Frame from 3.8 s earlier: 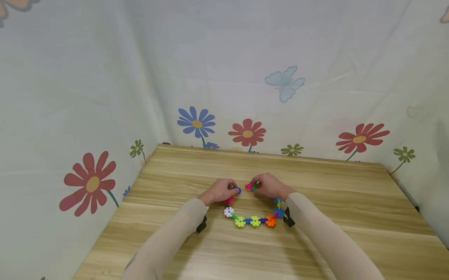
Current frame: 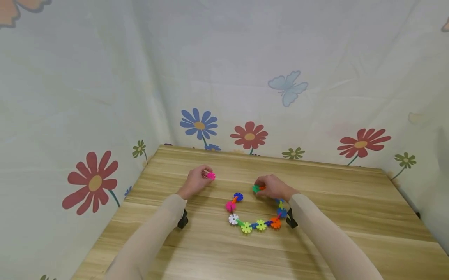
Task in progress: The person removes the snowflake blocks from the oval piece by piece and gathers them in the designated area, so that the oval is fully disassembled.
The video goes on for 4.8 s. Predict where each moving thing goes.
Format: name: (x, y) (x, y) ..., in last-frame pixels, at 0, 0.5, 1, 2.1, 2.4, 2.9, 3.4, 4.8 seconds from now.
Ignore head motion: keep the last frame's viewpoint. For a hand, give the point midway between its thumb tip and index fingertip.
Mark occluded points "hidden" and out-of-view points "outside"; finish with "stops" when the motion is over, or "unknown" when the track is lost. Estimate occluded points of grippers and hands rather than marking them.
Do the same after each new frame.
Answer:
pink snowflake block: (211, 176) (194, 177) (187, 177) stops
left hand: (209, 175) (192, 176) (185, 176) (182, 175) (183, 174) (199, 176) (224, 184) (244, 189)

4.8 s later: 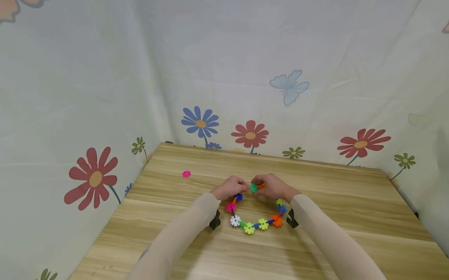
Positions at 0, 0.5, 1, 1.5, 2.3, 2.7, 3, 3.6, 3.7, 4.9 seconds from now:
green snowflake block: (254, 187) (254, 188) (252, 188) (252, 190) (249, 191) (248, 192) (247, 192) (246, 192) (245, 192) (220, 181)
orange snowflake block: (260, 186) (260, 186) (259, 186) (258, 189) (255, 190) (253, 191) (252, 191) (251, 191) (252, 191) (258, 192)
left hand: (245, 187) (245, 188) (244, 188) (243, 190) (245, 190) (244, 190) (243, 190) (242, 190) (242, 189) (216, 179)
right hand: (248, 187) (247, 188) (252, 188) (253, 190) (251, 192) (250, 192) (249, 192) (249, 192) (250, 192) (256, 193)

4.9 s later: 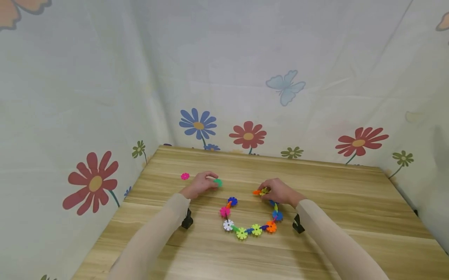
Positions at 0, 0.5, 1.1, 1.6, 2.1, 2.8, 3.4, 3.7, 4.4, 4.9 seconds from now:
green snowflake block: (218, 182) (205, 182) (200, 180) stops
left hand: (215, 180) (202, 181) (197, 180) (196, 177) (197, 176) (215, 180) (229, 186) (235, 189) (241, 190) (244, 190)

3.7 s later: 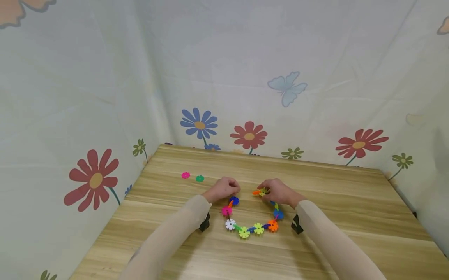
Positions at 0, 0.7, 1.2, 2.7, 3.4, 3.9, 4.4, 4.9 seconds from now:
orange snowflake block: (256, 193) (252, 191) (251, 191) (251, 189) (250, 189) (238, 180) (222, 179) (214, 182)
left hand: (235, 188) (241, 190) (244, 189) (247, 191) (247, 190) (235, 181) (219, 179) (212, 182)

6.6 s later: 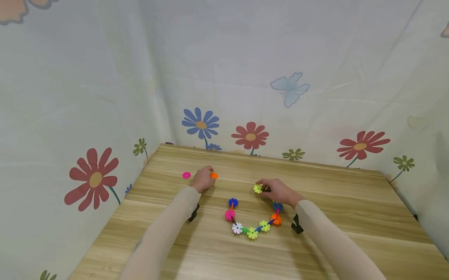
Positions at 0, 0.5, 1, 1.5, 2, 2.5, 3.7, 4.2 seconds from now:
multicolored snowflake block chain: (258, 220) (258, 219) (260, 223) (262, 225) (262, 226) stops
neon yellow snowflake block: (258, 188) (258, 188) (255, 189) (254, 190) (253, 192) (253, 192) stops
left hand: (210, 175) (216, 179) (230, 187) (241, 188) (245, 189) stops

